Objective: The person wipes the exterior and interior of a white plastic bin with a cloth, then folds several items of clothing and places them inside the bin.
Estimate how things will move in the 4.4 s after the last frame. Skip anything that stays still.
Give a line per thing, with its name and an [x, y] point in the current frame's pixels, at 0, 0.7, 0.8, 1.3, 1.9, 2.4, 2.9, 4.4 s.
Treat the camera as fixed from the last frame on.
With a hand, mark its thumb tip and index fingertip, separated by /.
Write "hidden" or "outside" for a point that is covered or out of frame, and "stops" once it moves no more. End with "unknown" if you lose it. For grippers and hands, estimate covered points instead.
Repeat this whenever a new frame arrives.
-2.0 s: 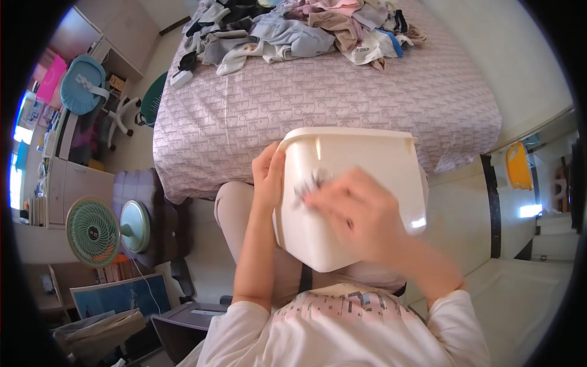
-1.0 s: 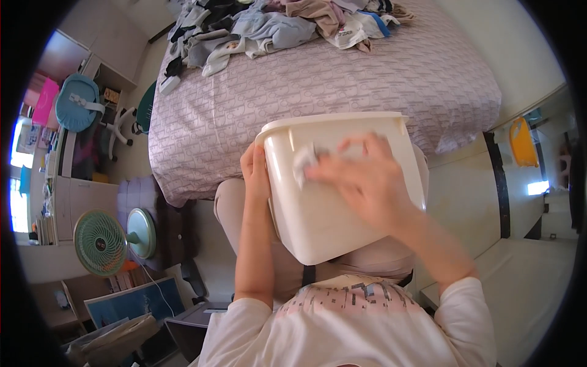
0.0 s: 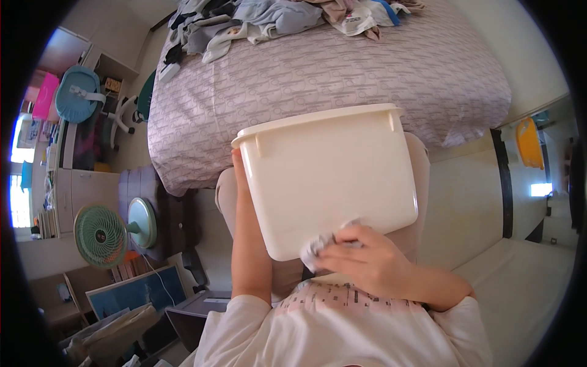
small white wiping cloth: [317, 250] [282, 146] [331, 135] [302, 140] [377, 152] [362, 218] [314, 229] [317, 137]
left hand: [230, 146]/[265, 131] [230, 144]/[247, 129] [230, 145]/[242, 131] [232, 146]/[250, 127] [230, 146]/[245, 131] [231, 144]/[249, 131] [232, 141]/[251, 139] [236, 142]/[254, 132]
right hand: [338, 261]/[319, 255] [316, 172]/[292, 150] [352, 153]/[334, 135] [329, 164]/[308, 145] [391, 170]/[377, 158] [378, 228]/[361, 217] [332, 239]/[306, 227] [341, 166]/[313, 146]

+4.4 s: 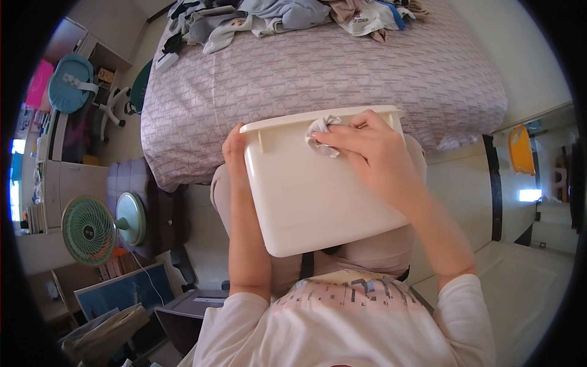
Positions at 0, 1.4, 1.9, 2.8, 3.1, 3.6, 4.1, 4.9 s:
white plastic bin: [325, 179] [317, 175] [338, 179] [325, 179] [320, 181] [311, 182] [316, 111] [299, 74]
small white wiping cloth: [323, 135] [373, 151] [406, 193] [380, 137] [383, 197] [370, 240] [441, 173] [335, 39]
left hand: [233, 137]/[250, 128] [220, 139]/[249, 131] [334, 106]/[314, 91] [315, 131]/[290, 130] [308, 128]/[282, 130] [299, 124]/[274, 129] [206, 102]/[221, 100] [215, 72]/[194, 49]
right hand: [346, 165]/[320, 144] [396, 171]/[377, 157] [410, 211]/[411, 198] [389, 162]/[382, 149] [390, 207]/[383, 202] [383, 243]/[373, 242] [442, 186]/[445, 188] [360, 47]/[341, 34]

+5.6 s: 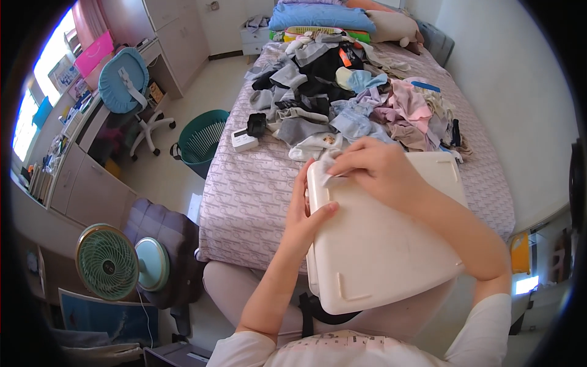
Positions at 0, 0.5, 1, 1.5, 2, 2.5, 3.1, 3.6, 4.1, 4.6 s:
small white wiping cloth: [328, 169] [302, 181] [312, 175] [307, 187] [362, 163] [331, 230] [320, 223] [340, 223] [363, 269] [361, 279]
left hand: [337, 204]/[313, 160] [299, 218]/[315, 168] [289, 188]/[319, 172] [307, 186]/[317, 170] [325, 187]/[314, 157] [303, 182]/[314, 159] [325, 172]/[328, 157] [320, 164]/[331, 157] [322, 158]/[333, 149] [315, 159]/[328, 152]
right hand: [344, 181]/[333, 173] [320, 197]/[304, 191] [328, 192]/[316, 186] [330, 200]/[316, 196] [373, 170]/[359, 160] [349, 246]/[336, 242] [345, 247]/[328, 238] [362, 235]/[347, 232] [384, 286]/[370, 284] [370, 310]/[365, 300]

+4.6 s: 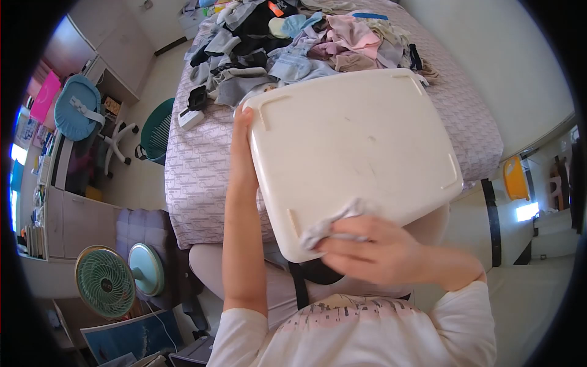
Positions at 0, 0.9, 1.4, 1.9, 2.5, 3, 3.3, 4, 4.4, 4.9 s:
small white wiping cloth: [326, 228] [391, 207] [458, 182] [429, 132] [432, 103] [391, 85] [411, 110] [440, 186] [395, 94] [405, 150]
left hand: [249, 110]/[267, 101] [238, 108]/[262, 101] [232, 114]/[257, 105] [237, 121]/[254, 105] [239, 124]/[257, 106] [241, 122]/[261, 109] [242, 122]/[261, 106] [232, 119]/[255, 105] [239, 119]/[257, 102] [240, 119]/[260, 104]
right hand: [346, 262]/[335, 252] [395, 234]/[387, 234] [453, 199]/[450, 194] [440, 145]/[430, 137] [440, 116]/[430, 106] [402, 88]/[379, 73] [431, 124]/[411, 104] [453, 192]/[437, 183] [414, 105]/[398, 91] [417, 149]/[402, 145]

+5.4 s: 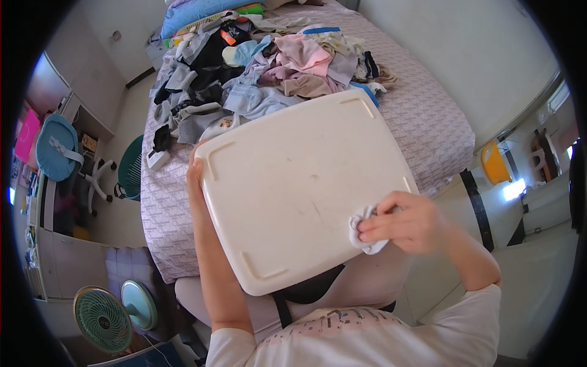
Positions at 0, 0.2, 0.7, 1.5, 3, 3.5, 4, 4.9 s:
small white wiping cloth: [365, 229] [337, 181] [347, 210] [321, 231] [275, 245] [223, 171] [385, 218] [353, 248]
right hand: [379, 224]/[360, 225] [354, 178]/[335, 176] [369, 212]/[343, 210] [338, 231]/[317, 231] [294, 243]/[272, 244] [248, 183]/[224, 178] [401, 225]/[382, 216] [364, 251]/[353, 243]

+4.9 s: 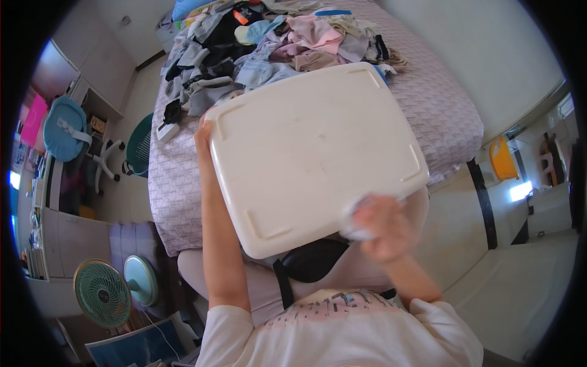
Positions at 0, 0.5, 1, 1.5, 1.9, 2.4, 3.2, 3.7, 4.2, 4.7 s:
white plastic bin: [316, 158] [311, 157] [315, 159] [314, 161] [309, 162] [313, 160] [307, 170] [335, 210] [388, 214] [367, 217]
small white wiping cloth: [358, 218] [425, 178] [272, 217] [247, 184] [381, 108] [227, 126] [432, 169] [438, 156] [442, 147] [444, 139]
left hand: [203, 123]/[220, 107] [197, 127]/[217, 111] [205, 130]/[224, 111] [207, 134]/[225, 114] [205, 135]/[224, 114] [194, 137]/[224, 115] [196, 165]/[223, 149] [197, 238]/[223, 205] [287, 252]/[271, 250] [294, 294]/[281, 302]
right hand: [369, 223]/[357, 212] [429, 186]/[422, 177] [294, 222]/[272, 206] [267, 202]/[245, 180] [387, 121]/[378, 103] [238, 140]/[218, 122] [433, 171]/[428, 150] [426, 194]/[414, 182] [437, 190]/[427, 179] [446, 128]/[440, 125]

